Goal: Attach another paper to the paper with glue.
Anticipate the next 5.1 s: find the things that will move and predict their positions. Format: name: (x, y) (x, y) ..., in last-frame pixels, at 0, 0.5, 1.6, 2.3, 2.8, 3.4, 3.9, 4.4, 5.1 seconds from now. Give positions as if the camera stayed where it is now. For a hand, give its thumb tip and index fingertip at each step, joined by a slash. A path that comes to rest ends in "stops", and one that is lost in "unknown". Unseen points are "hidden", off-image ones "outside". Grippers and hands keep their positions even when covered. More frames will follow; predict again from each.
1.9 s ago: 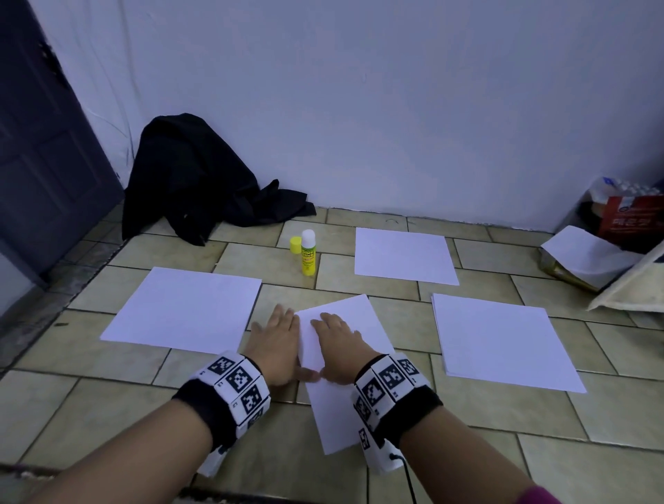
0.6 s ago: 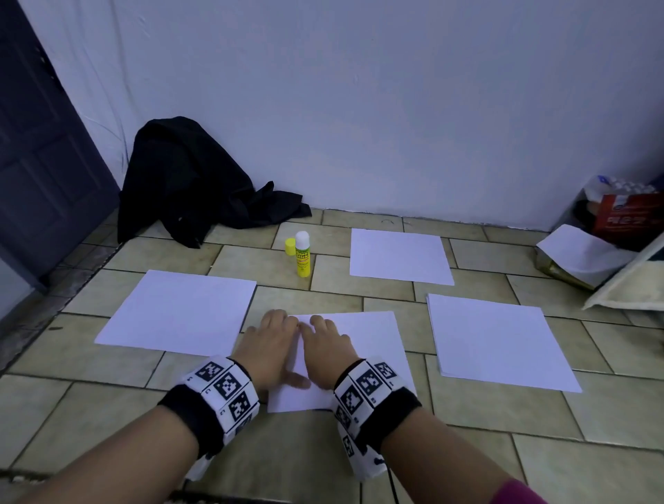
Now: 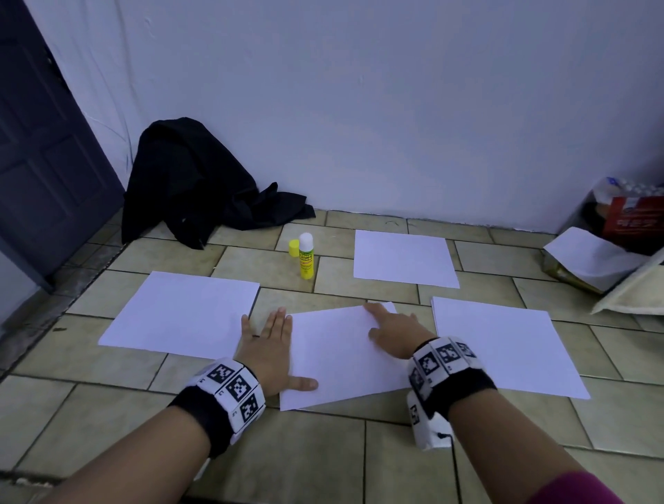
white glued paper sheet: (345, 354) (340, 365) (347, 380) (346, 353) (353, 350) (356, 348) (371, 333) (419, 240) (403, 254)
left hand: (316, 382)/(286, 313) (324, 342)/(311, 333) (317, 367)/(302, 309) (309, 364)/(300, 324) (298, 389)/(300, 306) (297, 392)/(300, 306) (298, 396)/(302, 306) (311, 379)/(302, 308) (307, 380)/(304, 309)
right hand: (375, 327)/(367, 301) (376, 338)/(377, 329) (353, 346)/(369, 322) (333, 357)/(331, 326) (384, 373)/(403, 300) (389, 339)/(411, 289) (409, 354)/(403, 329) (447, 263)/(446, 239) (433, 266)/(428, 254)

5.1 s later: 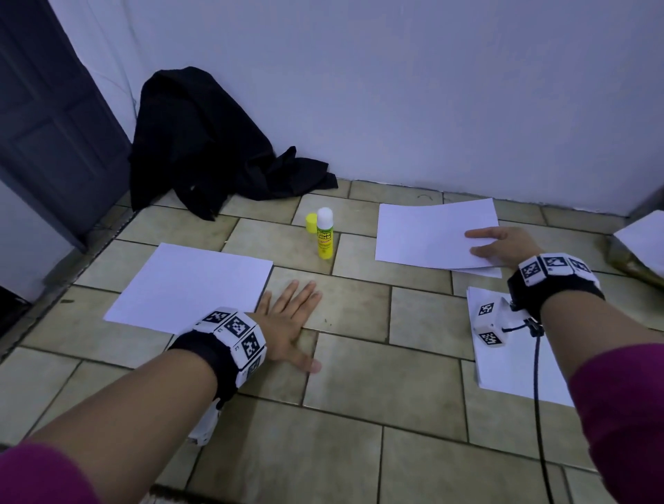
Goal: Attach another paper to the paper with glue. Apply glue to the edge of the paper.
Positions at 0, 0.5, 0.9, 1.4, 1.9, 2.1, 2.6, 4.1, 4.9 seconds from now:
white paper sheet: (192, 289) (192, 289) (192, 289) (192, 289) (192, 289) (192, 289) (192, 287) (351, 333) (352, 334)
yellow glue stick: (325, 233) (325, 233) (325, 233) (325, 233) (325, 233) (325, 233) (325, 233) (325, 233) (415, 269)
left hand: (321, 372)/(321, 293) (319, 372)/(321, 294) (319, 372)/(320, 294) (320, 371)/(318, 293) (319, 364)/(315, 292) (284, 319)/(263, 255) (225, 310)/(209, 288) (361, 368)/(371, 309) (371, 359)/(373, 307)
right hand: (472, 250)/(466, 236) (473, 257)/(466, 243) (464, 259)/(468, 250) (434, 339)/(478, 286) (442, 404)/(489, 312) (442, 406)/(490, 313) (442, 405)/(488, 312) (336, 241)/(347, 226) (408, 268)/(420, 249)

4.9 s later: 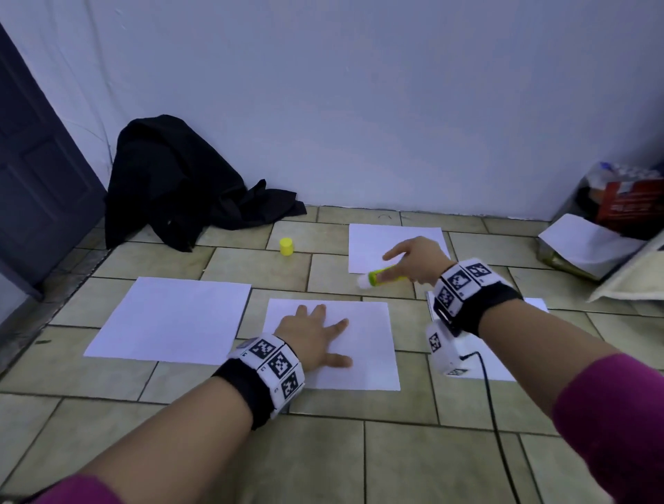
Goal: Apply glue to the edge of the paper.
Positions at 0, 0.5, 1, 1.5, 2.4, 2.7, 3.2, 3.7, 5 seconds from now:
white paper sheet: (330, 343) (328, 352) (328, 352) (330, 352) (340, 348) (338, 350) (342, 349) (340, 340) (315, 342)
yellow glue stick: (380, 277) (381, 274) (364, 280) (403, 322) (360, 267) (347, 270) (382, 318) (414, 327) (360, 285)
left hand: (349, 363)/(347, 317) (362, 354)/(347, 300) (361, 353)/(344, 301) (349, 352)/(356, 304) (332, 358)/(328, 310) (332, 357)/(329, 307) (332, 356)/(327, 308) (319, 338)/(311, 306) (334, 355)/(329, 309)
right hand: (373, 277)/(383, 261) (377, 279)/(379, 267) (360, 282)/(360, 270) (402, 324)/(395, 310) (354, 272)/(356, 258) (345, 273)/(345, 261) (381, 325)/(374, 312) (409, 334)/(404, 318) (356, 288)/(354, 275)

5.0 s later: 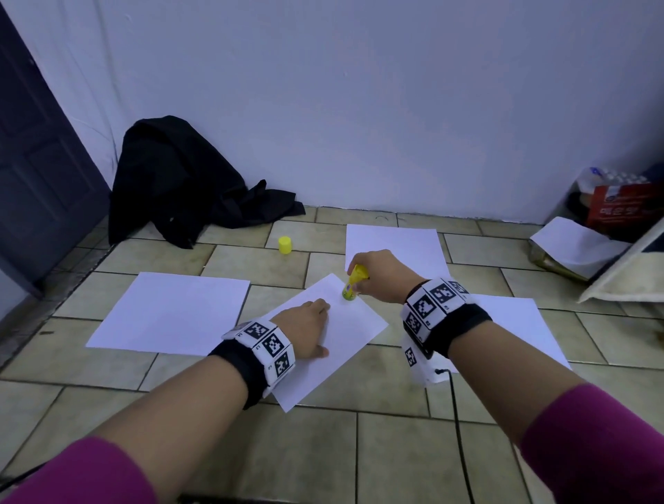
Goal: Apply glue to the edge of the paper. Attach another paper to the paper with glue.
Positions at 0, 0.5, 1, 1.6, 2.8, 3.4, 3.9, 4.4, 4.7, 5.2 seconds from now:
white paper sheet: (311, 337) (311, 340) (333, 350) (339, 345) (341, 334) stops
white paper sheet: (498, 336) (498, 336) (498, 336) (498, 336) (498, 336) (498, 336) (498, 336) (498, 336) (498, 336) (523, 272)
yellow glue stick: (355, 282) (387, 288) (364, 271) (339, 279) (375, 244) (296, 258) stops
left hand: (330, 349)/(325, 306) (318, 346)/(342, 318) (327, 352)/(321, 324) (329, 346)/(310, 324) (318, 346)/(297, 304) (314, 365)/(302, 301) (310, 356)/(296, 299) (305, 357)/(298, 301) (310, 360)/(297, 301) (299, 362)/(297, 301)
right hand: (352, 284)/(350, 272) (383, 290)/(380, 281) (358, 273)/(359, 263) (334, 284)/(334, 272) (367, 254)/(365, 251) (294, 268)/(296, 256) (316, 255)/(326, 244) (445, 357)/(475, 310) (446, 365)/(476, 311) (518, 302)/(526, 302)

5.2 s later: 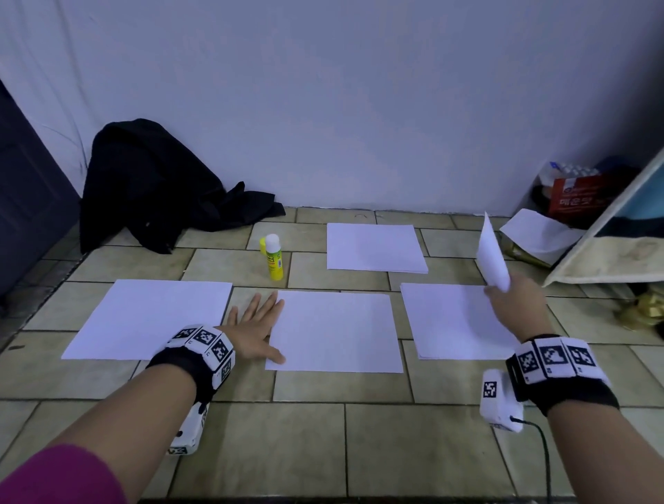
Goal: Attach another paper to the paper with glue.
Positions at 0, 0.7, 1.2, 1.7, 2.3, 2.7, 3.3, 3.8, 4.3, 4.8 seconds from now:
white paper sheet: (493, 260) (341, 320) (342, 322) stops
right hand: (490, 288)/(497, 288) (309, 325)/(331, 302) (305, 333)/(327, 309) (303, 336)/(329, 310) (300, 332)/(326, 313) (300, 330)/(327, 313) (302, 334)/(323, 317) (301, 335)/(323, 317) (300, 327)/(321, 316) (295, 331)/(321, 314)

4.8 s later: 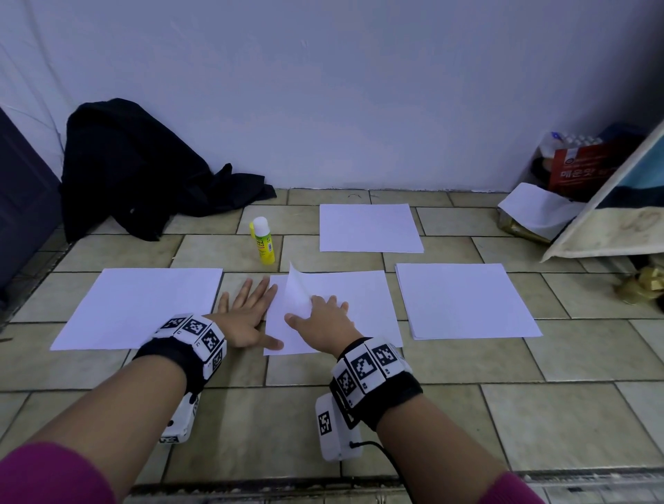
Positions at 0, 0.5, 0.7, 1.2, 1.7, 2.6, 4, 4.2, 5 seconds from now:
white paper sheet: (335, 310) (332, 312) (332, 312) (331, 312) (331, 312) (330, 311) (320, 343) (331, 340) (327, 336)
left hand: (281, 349)/(274, 287) (277, 355)/(265, 282) (276, 355)/(265, 281) (271, 366)/(266, 282) (265, 363)/(264, 282) (280, 354)/(272, 280) (313, 332)/(311, 312) (299, 322)/(298, 318) (289, 338)/(273, 286)
right hand: (287, 315)/(314, 297) (280, 330)/(301, 307) (280, 332)/(302, 307) (283, 336)/(303, 307) (297, 344)/(305, 305) (299, 345)/(307, 303) (333, 314)/(333, 291) (297, 339)/(305, 300) (318, 305)/(324, 272)

